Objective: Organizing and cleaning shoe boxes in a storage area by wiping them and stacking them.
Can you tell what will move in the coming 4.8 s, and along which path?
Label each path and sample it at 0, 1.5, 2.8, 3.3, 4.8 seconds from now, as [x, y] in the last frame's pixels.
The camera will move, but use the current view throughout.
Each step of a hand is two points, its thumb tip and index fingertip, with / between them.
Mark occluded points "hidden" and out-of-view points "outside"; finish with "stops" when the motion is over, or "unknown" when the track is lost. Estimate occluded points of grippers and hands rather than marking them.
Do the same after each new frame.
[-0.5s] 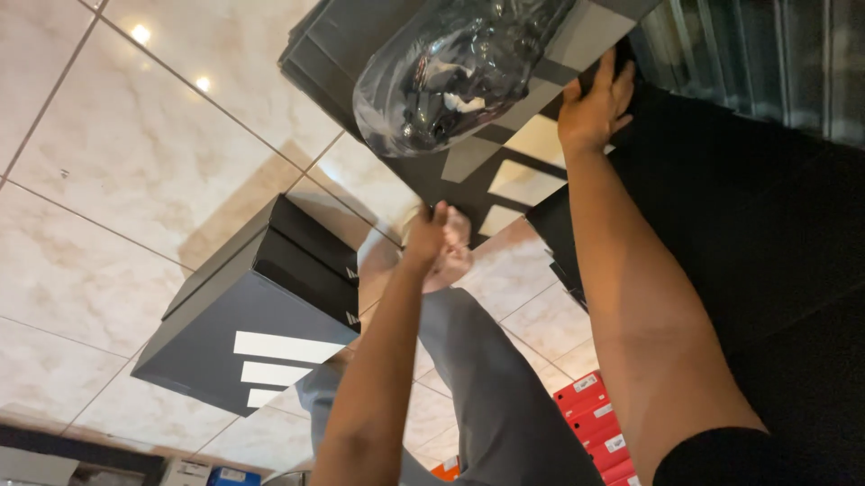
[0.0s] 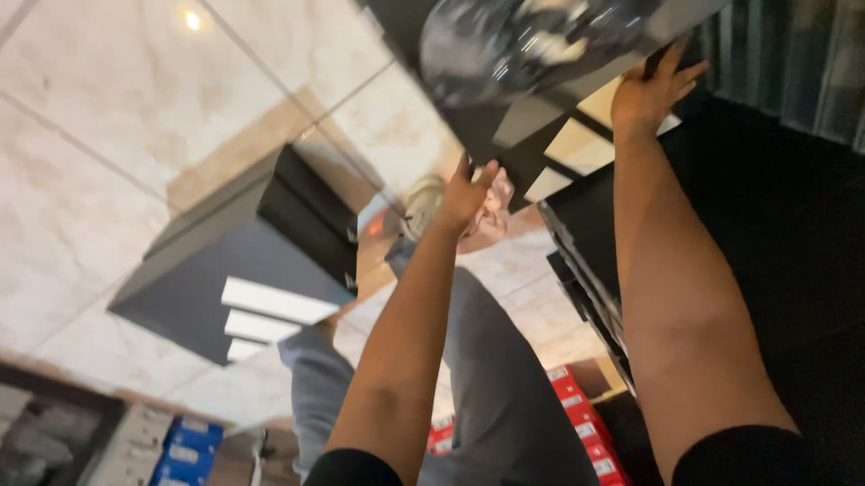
pink cleaning cloth: [489, 209] [230, 248] [170, 263] [262, 245] hidden
black Adidas shoe box: [230, 283] [260, 284] [259, 282] [247, 290] [252, 276]
left hand: [492, 171]/[478, 163] [183, 333]/[177, 316] [193, 331]/[182, 324] [179, 339]/[175, 326] [195, 326]/[185, 322]
right hand: [641, 72]/[679, 44] [240, 292]/[231, 269] [181, 281]/[169, 272] [256, 273]/[236, 251] [304, 248]/[321, 245]

